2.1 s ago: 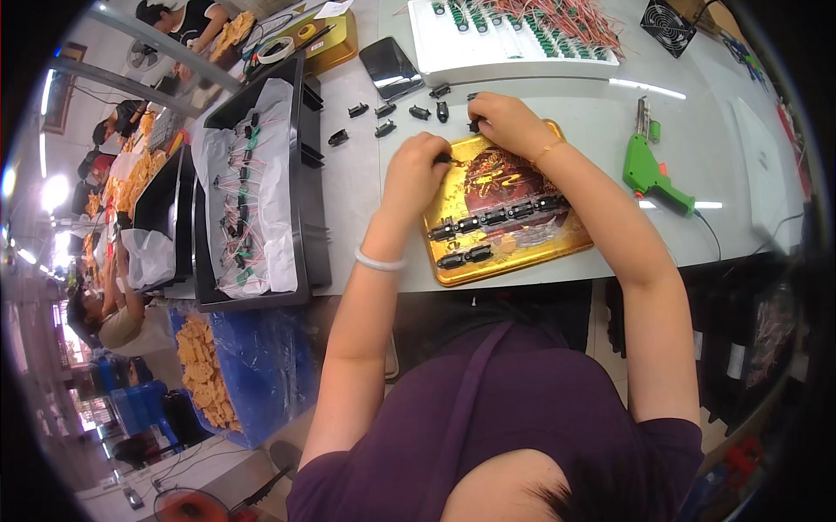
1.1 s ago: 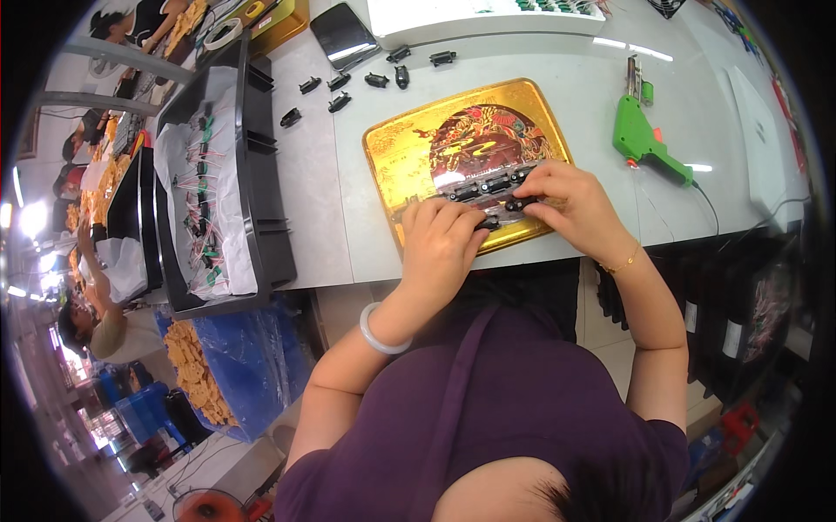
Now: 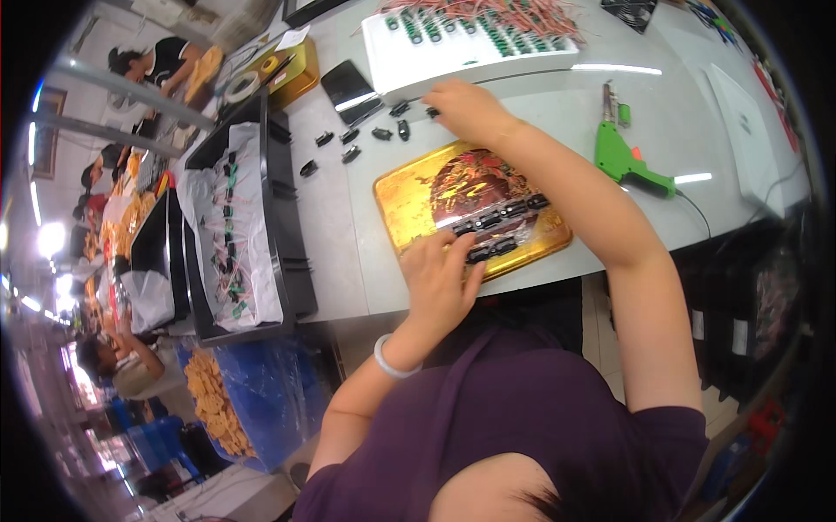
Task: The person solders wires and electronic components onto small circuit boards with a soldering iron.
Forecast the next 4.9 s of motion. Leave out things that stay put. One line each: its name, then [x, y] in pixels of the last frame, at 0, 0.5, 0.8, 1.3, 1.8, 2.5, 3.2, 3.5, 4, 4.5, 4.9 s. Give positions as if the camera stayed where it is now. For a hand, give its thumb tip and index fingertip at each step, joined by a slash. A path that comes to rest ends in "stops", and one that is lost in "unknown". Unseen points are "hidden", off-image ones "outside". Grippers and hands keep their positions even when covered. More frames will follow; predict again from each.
black plastic holder: [432, 111] [486, 148] [498, 154] [529, 237] [542, 233] stops
green circuit board with wires: hidden hidden hidden hidden hidden hidden [402, 16] [389, 10] outside [292, 30] [398, 329]
left hand: [472, 267]/[471, 245] [384, 274]/[372, 256] [390, 263]/[378, 242] [399, 265]/[389, 238] [393, 129]/[390, 114] [400, 19]/[395, 19] [407, 14]/[397, 3] [395, 17]/[392, 7] outside [284, 33]/[287, 21] [388, 344]/[381, 323]
right hand: [446, 115]/[430, 106] [497, 155]/[499, 140] [510, 170]/[504, 156] [544, 245]/[537, 229] [563, 251]/[577, 222] [568, 247]/[575, 226] [569, 248]/[573, 228] [569, 248]/[573, 228] [567, 246]/[571, 226] [572, 250]/[578, 228] [456, 306]/[453, 286]

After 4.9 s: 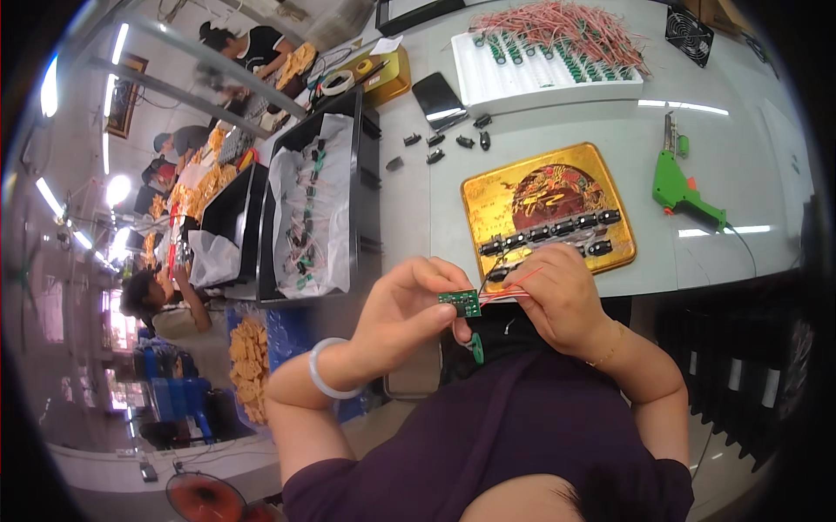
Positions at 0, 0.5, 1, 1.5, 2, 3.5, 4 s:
gold tin lid: [547, 213] [547, 213] [547, 213] [547, 213] [547, 213] [538, 209] [527, 197]
green soldering gun: [671, 183] [671, 183] [671, 183] [671, 183] [676, 183] [639, 174] [633, 185]
green circuit board with wires: [460, 304] [481, 301] [480, 326] [432, 284] [468, 229] [493, 266] [500, 232]
left hand: [450, 309]/[448, 290] [474, 311]/[464, 295] [478, 335]/[480, 331] [445, 272]/[445, 270] [477, 224]/[476, 225] [497, 248]/[497, 250] [509, 229]/[505, 233]
right hand: [514, 297]/[515, 278] [511, 322]/[504, 308] [491, 334]/[486, 326] [665, 272]/[682, 240] [696, 219]/[693, 172] [636, 232]/[612, 186] [623, 243]/[606, 184]

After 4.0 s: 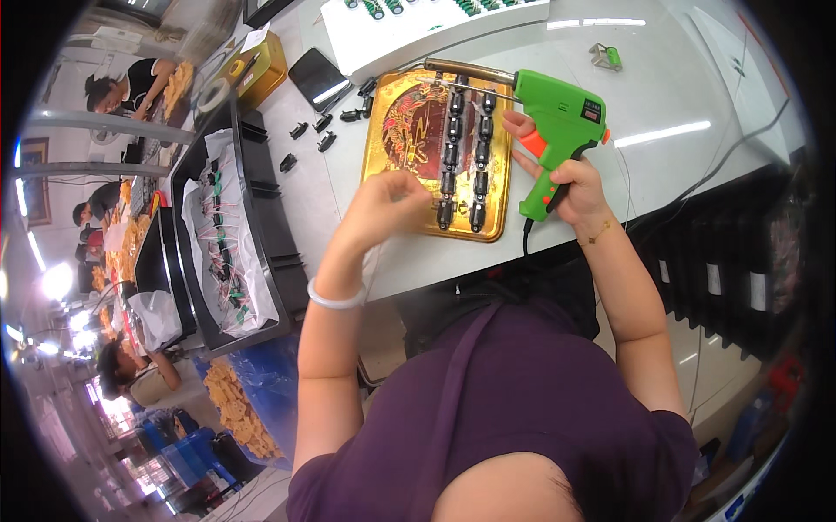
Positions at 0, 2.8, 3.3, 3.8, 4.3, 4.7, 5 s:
green soldering gun: [562, 115] [603, 256] [624, 245] [622, 243] [619, 243] [619, 250] [611, 248]
green circuit board with wires: [415, 202] [442, 234] [441, 233] [441, 233] [442, 227] [429, 215] [430, 218]
left hand: [424, 196]/[422, 202] [465, 220]/[459, 224] [464, 220]/[458, 224] [463, 220]/[457, 225] [461, 243]/[457, 229] [447, 238]/[454, 242] [459, 236]/[453, 239]
right hand: [564, 183]/[527, 119] [593, 296]/[576, 288] [618, 287]/[593, 251] [616, 286]/[592, 247] [615, 289]/[587, 250] [621, 294]/[587, 256] [621, 285]/[587, 256]

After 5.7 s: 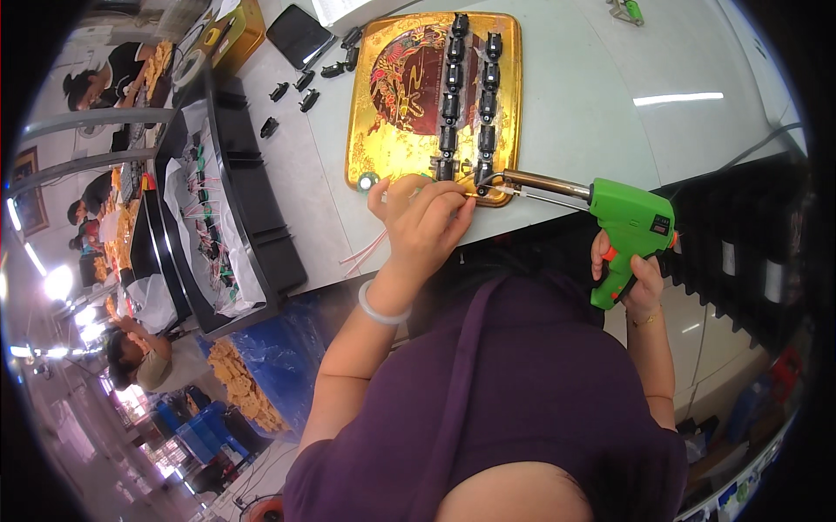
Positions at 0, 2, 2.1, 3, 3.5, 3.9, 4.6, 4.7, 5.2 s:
green soldering gun: [634, 218] [609, 105] [609, 105] [603, 104] [614, 98] [594, 96] [607, 104] [609, 105] [600, 113]
black plastic holder: [485, 177] [485, 177] [485, 177] [485, 206] [128, 212] hidden hidden hidden hidden
green circuit board with wires: [430, 187] [426, 192] [427, 190] [458, 189] [95, 248] [185, 252] hidden hidden hidden
left hand: [467, 200]/[459, 203] [468, 199]/[461, 204] [470, 201]/[461, 203] [460, 198]/[454, 186] [85, 269]/[88, 255] [189, 228]/[188, 230] outside outside outside
right hand: [638, 259]/[603, 236] [620, 140]/[566, 120] [619, 141]/[566, 119] [613, 144]/[565, 117] [623, 136]/[579, 109] [619, 136]/[576, 111] [614, 140]/[566, 118] [615, 140]/[567, 119] [606, 146]/[559, 127]

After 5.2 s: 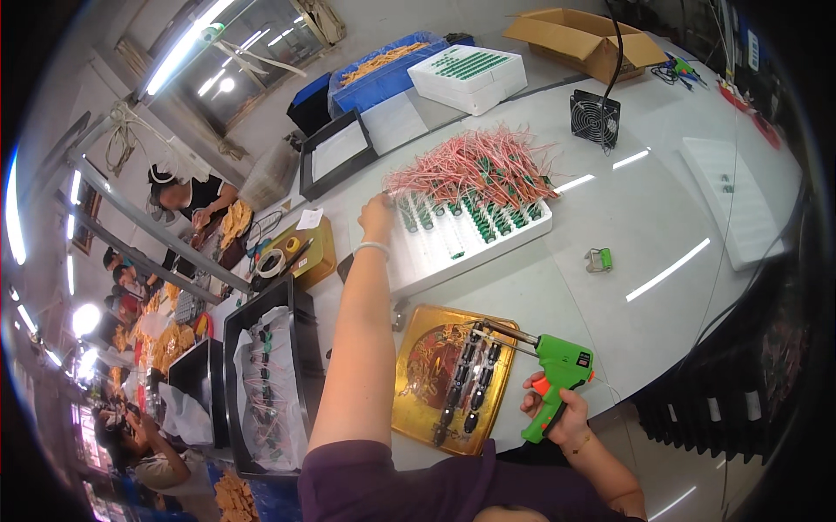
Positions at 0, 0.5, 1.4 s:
green circuit board with wires: [391, 200] [376, 197] [285, 189]
left hand: [388, 211]/[389, 200] [369, 192]/[368, 192] [278, 182]/[279, 184]

